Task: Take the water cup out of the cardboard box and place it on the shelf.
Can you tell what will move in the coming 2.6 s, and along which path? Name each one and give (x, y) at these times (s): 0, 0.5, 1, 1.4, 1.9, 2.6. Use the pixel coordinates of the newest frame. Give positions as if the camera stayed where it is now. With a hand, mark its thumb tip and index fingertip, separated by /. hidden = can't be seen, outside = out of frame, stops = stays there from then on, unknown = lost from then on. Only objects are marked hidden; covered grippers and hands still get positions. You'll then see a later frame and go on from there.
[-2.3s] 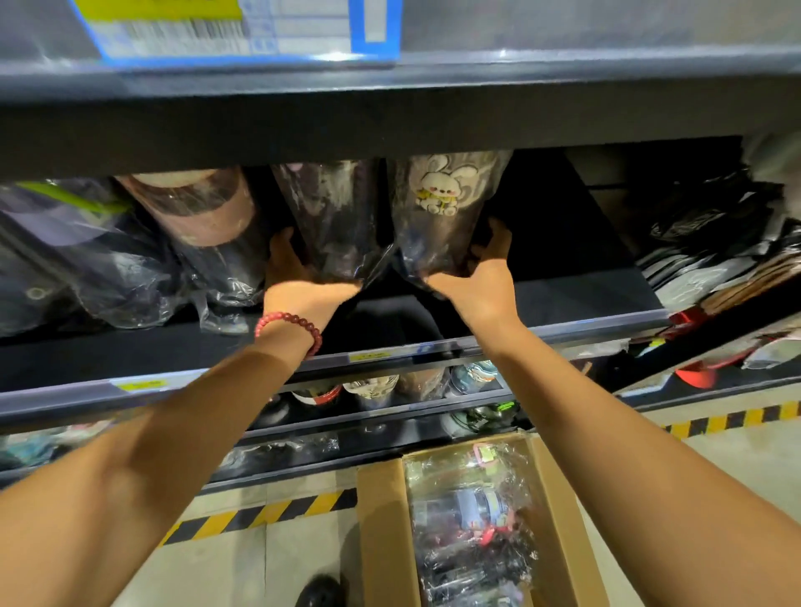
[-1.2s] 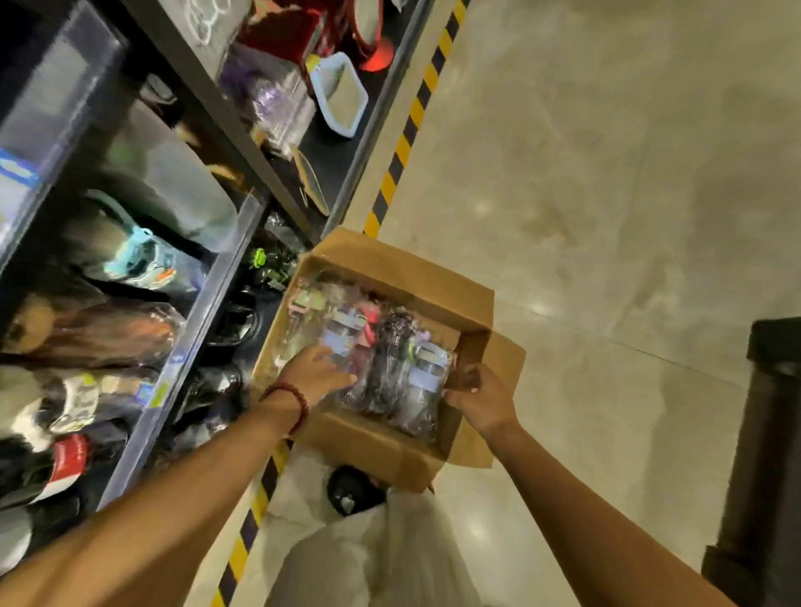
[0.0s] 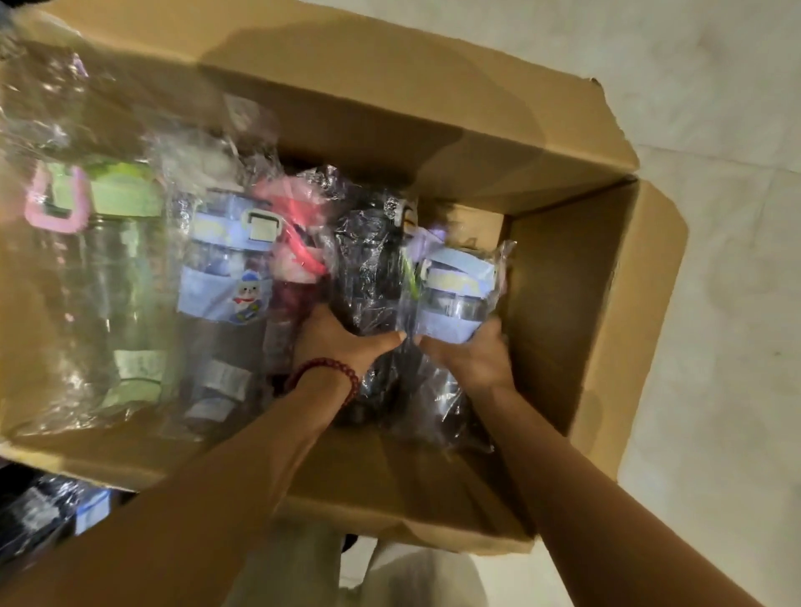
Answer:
black bottle in plastic wrap: (369, 300) (379, 319) (171, 391) hidden hidden hidden
clear bottle with pale blue lid and band: (448, 338) (461, 350) (477, 401) hidden hidden hidden
left hand: (410, 330)/(343, 312) (408, 351)/(353, 314) (257, 451)/(170, 344) unknown
right hand: (403, 338)/(461, 316) (424, 344)/(464, 317) (391, 405)/(484, 278) unknown

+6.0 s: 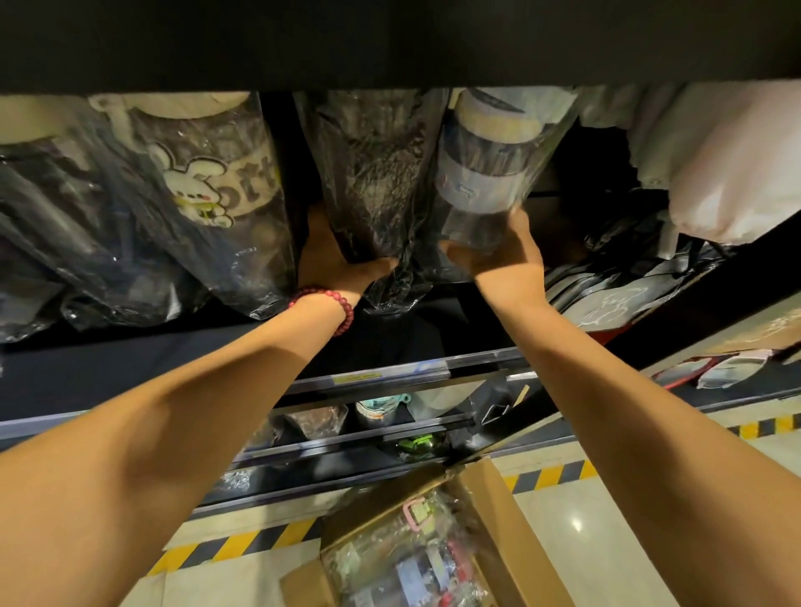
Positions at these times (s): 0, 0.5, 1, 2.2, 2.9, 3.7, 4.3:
clear bottle with pale blue lid and band: (482, 185) (478, 208) stops
large green bottle with pink handle: (382, 541) (382, 541) (382, 541) (397, 552) (401, 580) outside hidden
blue bottle with cartoon band: (400, 586) (400, 586) (400, 586) (415, 599) outside outside hidden
right hand: (442, 241)/(482, 212) (479, 311)/(534, 268) outside (400, 581)/(416, 591) outside outside unknown

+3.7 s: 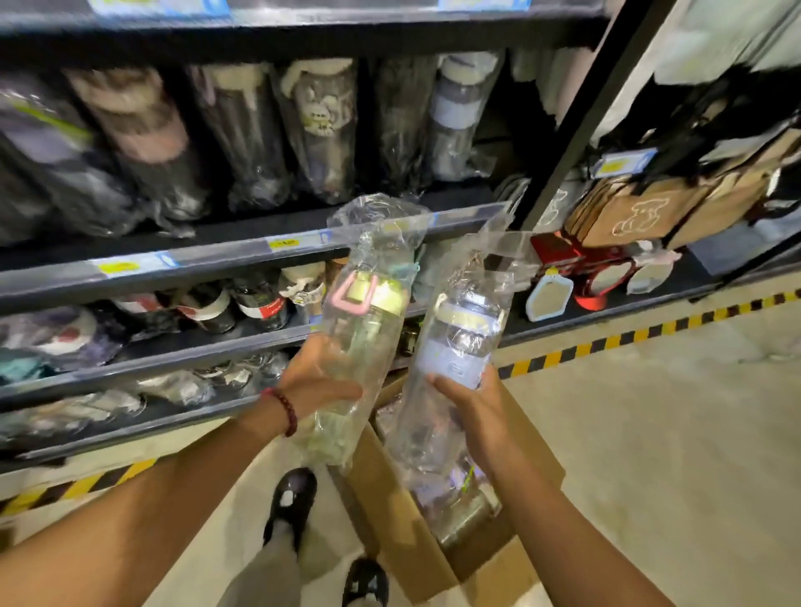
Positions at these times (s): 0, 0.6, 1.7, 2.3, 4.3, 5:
large green bottle with pink handle: (354, 357) outside outside outside outside outside
blue bottle with cartoon band: (448, 375) (87, 379) outside outside outside outside
left hand: (366, 393)/(347, 360) outside outside outside outside outside
right hand: (427, 379)/(449, 347) (36, 418)/(105, 330) outside outside outside outside

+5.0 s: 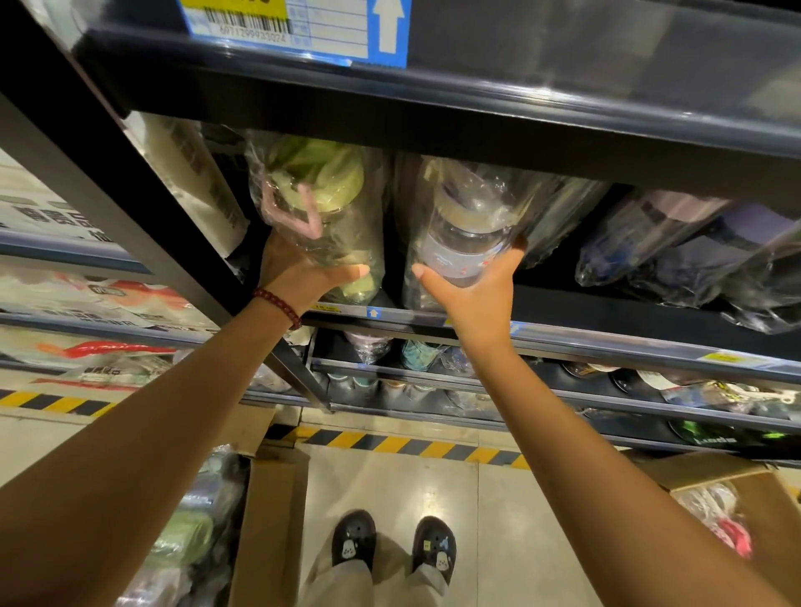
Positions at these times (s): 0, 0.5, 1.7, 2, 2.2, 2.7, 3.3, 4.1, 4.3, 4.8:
large green bottle with pink handle: (332, 219) (336, 221) (367, 254) stops
blue bottle with cartoon band: (463, 235) (445, 234) (449, 246) stops
clear bottle with white lid and handle: hidden hidden hidden (698, 506) (698, 506) (698, 506) (698, 506) (697, 511) (709, 517) (761, 540)
pink bottle with lettered band: (732, 538) (732, 538) (732, 538) (732, 538) (732, 538) (732, 538) (732, 538) (712, 546) (721, 551) (782, 584)
left hand: (367, 266)/(352, 253) (370, 273)/(364, 257) outside outside outside outside (779, 546)/(758, 513) (699, 533)/(687, 514) (724, 540)/(690, 509) (770, 564)/(753, 540)
right hand: (418, 268)/(476, 250) (402, 273)/(457, 251) outside outside outside outside outside (700, 533)/(703, 549) (710, 540)/(702, 544) (773, 570)/(758, 582)

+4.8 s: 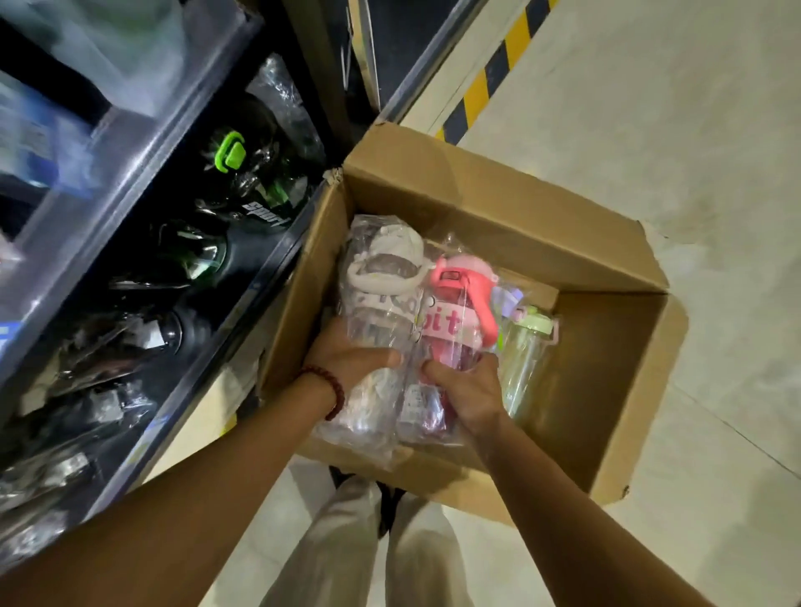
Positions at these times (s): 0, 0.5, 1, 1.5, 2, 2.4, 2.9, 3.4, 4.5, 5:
clear bottle with white lid and handle: (379, 332) (193, 352) hidden hidden hidden hidden hidden hidden hidden hidden
pink bottle with lettered band: (451, 344) (648, 392) hidden hidden hidden hidden hidden hidden hidden hidden
left hand: (404, 359)/(387, 324) (319, 571)/(217, 262) unknown
right hand: (411, 365)/(444, 352) (551, 504)/(637, 353) unknown

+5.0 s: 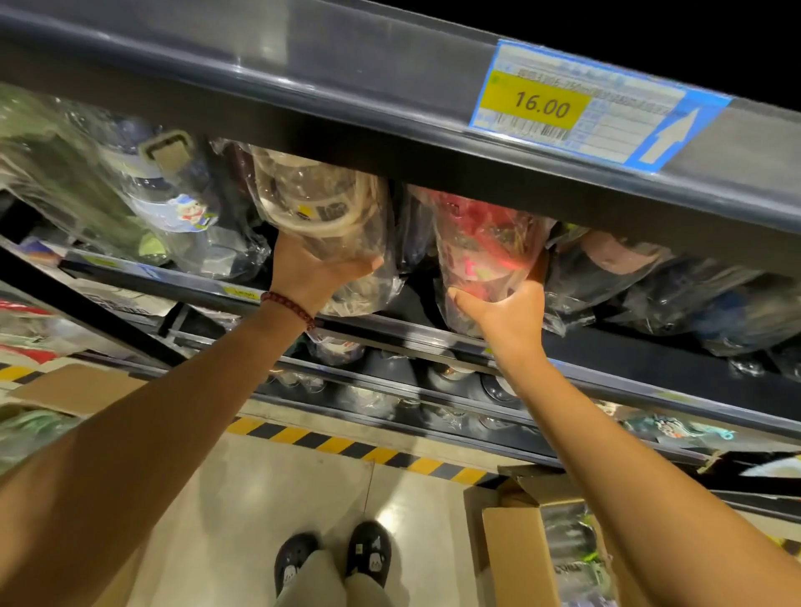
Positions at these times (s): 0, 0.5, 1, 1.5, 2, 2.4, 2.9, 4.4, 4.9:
clear bottle with white lid and handle: (332, 232) (317, 219) (312, 211) (287, 210) (285, 214) (282, 224) hidden hidden hidden
pink bottle with lettered band: (482, 260) (452, 251) (443, 244) (415, 238) (414, 241) (405, 250) (405, 250) hidden hidden
left hand: (389, 262)/(352, 236) (360, 263)/(322, 216) (337, 273)/(319, 242) (323, 271)/(304, 237) (324, 282)/(285, 235) (368, 386)/(336, 329) outside/(724, 587) outside outside/(577, 604)
right hand: (453, 289)/(484, 291) (405, 284)/(466, 263) (389, 288)/(452, 254) (368, 290)/(423, 255) (364, 288)/(432, 265) (482, 419)/(516, 406) outside outside outside

